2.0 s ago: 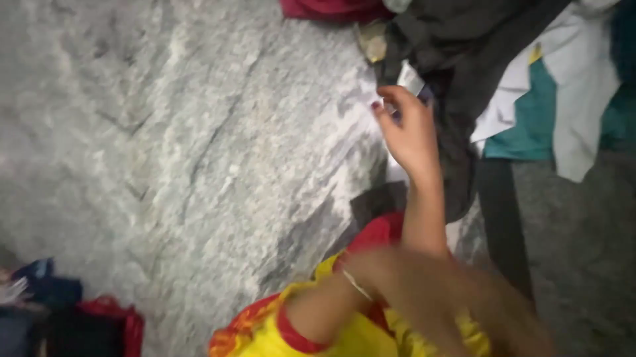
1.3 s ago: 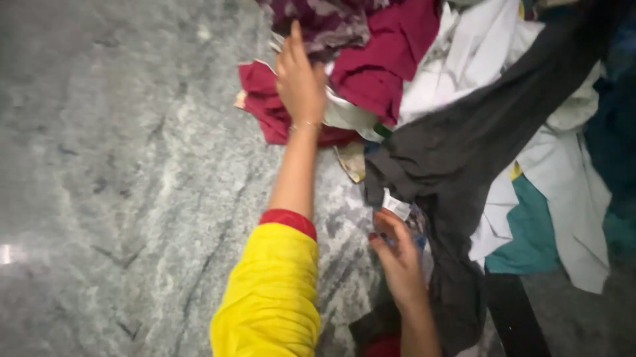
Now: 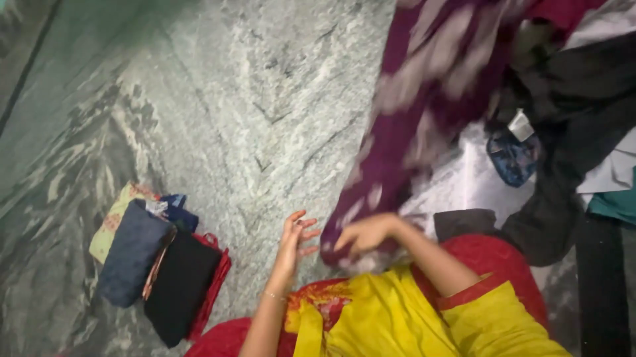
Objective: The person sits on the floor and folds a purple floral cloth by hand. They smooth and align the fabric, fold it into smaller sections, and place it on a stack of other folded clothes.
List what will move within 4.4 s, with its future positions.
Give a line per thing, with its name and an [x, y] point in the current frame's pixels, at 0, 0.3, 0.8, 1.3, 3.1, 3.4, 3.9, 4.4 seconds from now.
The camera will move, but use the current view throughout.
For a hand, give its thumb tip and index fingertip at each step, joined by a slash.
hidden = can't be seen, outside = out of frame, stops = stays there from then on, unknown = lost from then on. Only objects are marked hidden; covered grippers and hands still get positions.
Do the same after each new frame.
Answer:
purple floral dress: [429, 94] [401, 146] [363, 165] [354, 177] [318, 106] [345, 152] [361, 154] [353, 155]
left hand: [305, 225]/[309, 213] [347, 245]/[341, 229] [262, 222]/[267, 214] [283, 223]/[281, 228] [139, 140]/[134, 146] [249, 207]/[236, 201] [348, 264]/[339, 228] [306, 227]/[307, 224]
right hand: [347, 251]/[339, 249] [350, 248]/[343, 243] [412, 186]/[410, 177] [411, 198]/[405, 195] [470, 86]/[476, 74] [426, 169]/[439, 150] [401, 248]/[389, 211] [410, 197]/[405, 192]

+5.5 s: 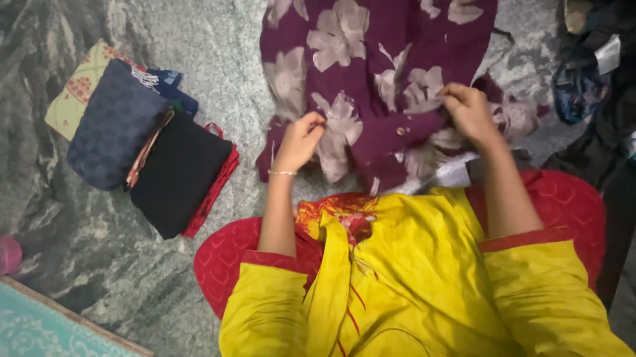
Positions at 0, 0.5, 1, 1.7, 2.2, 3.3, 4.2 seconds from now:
purple floral dress: [380, 79] [384, 85] [367, 53] [355, 11] [374, 85] [384, 93] [405, 102]
left hand: [324, 128]/[325, 122] [361, 176]/[352, 143] [324, 114]/[319, 104] [315, 39]/[316, 34] [327, 167]/[323, 153] [310, 153]/[299, 147] [297, 151]/[297, 148]
right hand: [444, 103]/[443, 95] [440, 166]/[440, 138] [418, 103]/[415, 78] [441, 22]/[439, 16] [449, 140]/[448, 129] [399, 140]/[406, 118] [396, 148]/[403, 118]

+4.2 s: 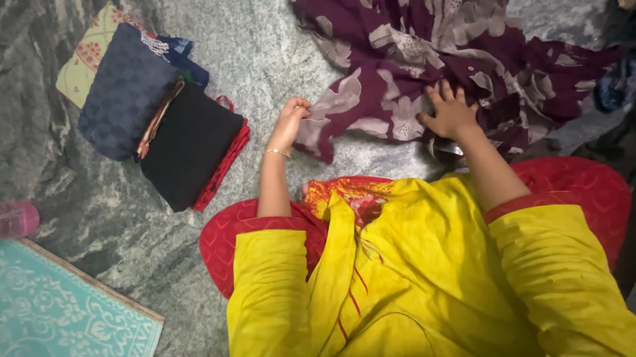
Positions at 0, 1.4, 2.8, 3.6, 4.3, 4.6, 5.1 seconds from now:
purple floral dress: [432, 67] [425, 77] [451, 68] [396, 82] [396, 89] [394, 89] [388, 81]
left hand: [312, 118]/[311, 116] [285, 89]/[291, 91] [434, 140]/[425, 92] [364, 152]/[356, 114] [341, 114]/[340, 108] [343, 122]/[346, 117] [352, 125]/[350, 116]
right hand: [418, 119]/[428, 86] [417, 120]/[434, 94] [515, 72]/[507, 67] [492, 107]/[506, 82] [520, 86]/[503, 84] [485, 118]/[480, 124] [493, 98]/[502, 85]

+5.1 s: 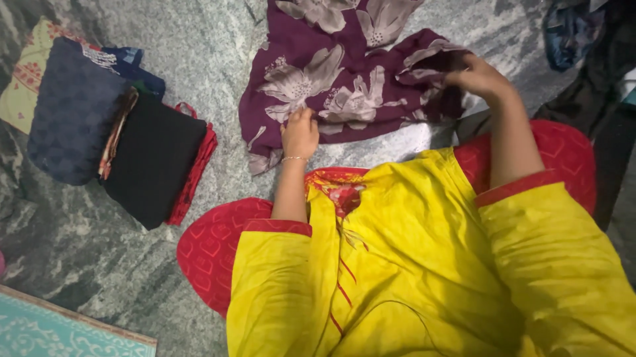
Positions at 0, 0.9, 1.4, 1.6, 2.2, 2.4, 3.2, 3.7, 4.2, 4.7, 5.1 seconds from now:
purple floral dress: [343, 71] [340, 64] [342, 63] [343, 65] [333, 65] [332, 67] [334, 66] [331, 62] stops
left hand: [314, 121]/[311, 113] [314, 132]/[311, 107] [311, 135]/[310, 102] [312, 133]/[310, 101] [319, 125]/[320, 115] [300, 116]/[302, 107] [306, 132]/[311, 113] [308, 130]/[313, 114] [386, 130]/[387, 123] [434, 107]/[441, 91] [427, 123]/[434, 108]
right hand: [449, 73]/[457, 58] [434, 96]/[440, 61] [509, 36]/[511, 27] [497, 48]/[491, 42] [414, 71]/[421, 61] [453, 30]/[447, 29] [451, 84]/[453, 74] [466, 64]/[465, 46] [448, 62]/[448, 54] [439, 25]/[431, 28] [438, 69]/[433, 63]

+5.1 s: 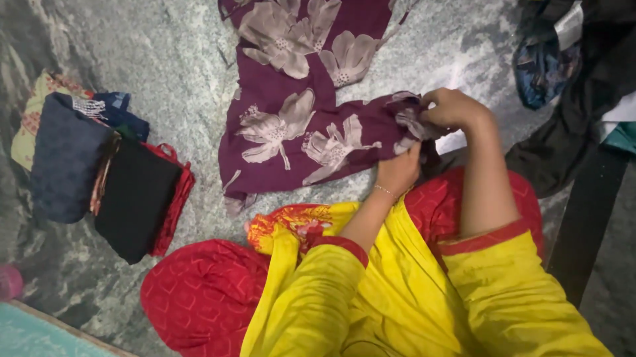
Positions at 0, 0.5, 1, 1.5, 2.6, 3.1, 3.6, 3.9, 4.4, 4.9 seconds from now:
purple floral dress: [313, 99] [313, 104] [313, 105] [319, 107] [314, 105] [326, 96] [304, 101] [270, 102] [286, 87] [342, 65]
left hand: [413, 158]/[420, 143] [412, 164]/[414, 160] [408, 169]/[391, 139] [400, 143]/[393, 137] [423, 154]/[417, 124] [406, 166]/[402, 140] [348, 163]/[350, 157] [277, 192]/[276, 183] [292, 193]/[290, 188] [264, 154]/[257, 150]
right hand: [419, 108]/[415, 100] [425, 134]/[423, 133] [423, 113]/[421, 118] [446, 111]/[441, 100] [420, 92]/[423, 106] [448, 86]/[450, 82] [390, 142]/[383, 135] [332, 171]/[325, 165] [336, 89]/[331, 64] [385, 94]/[391, 79]

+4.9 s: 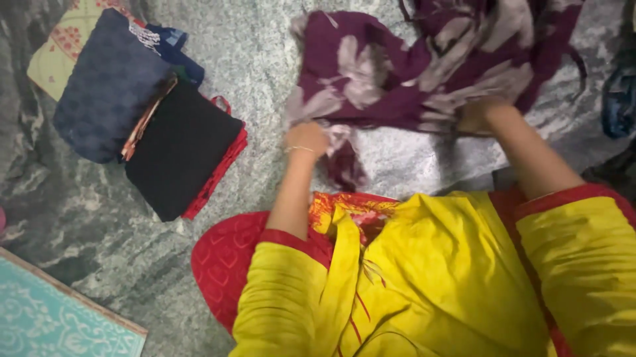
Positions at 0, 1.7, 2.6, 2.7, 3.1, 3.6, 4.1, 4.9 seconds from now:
purple floral dress: [432, 69] [360, 69] [363, 64] [364, 66] [366, 73] [362, 73] [355, 86] [404, 71]
left hand: [323, 139]/[314, 133] [288, 110]/[284, 100] [290, 102]/[287, 93] [289, 107]/[287, 95] [312, 139]/[317, 127] [308, 123]/[300, 120] [316, 149]/[317, 138] [290, 116]/[293, 105]

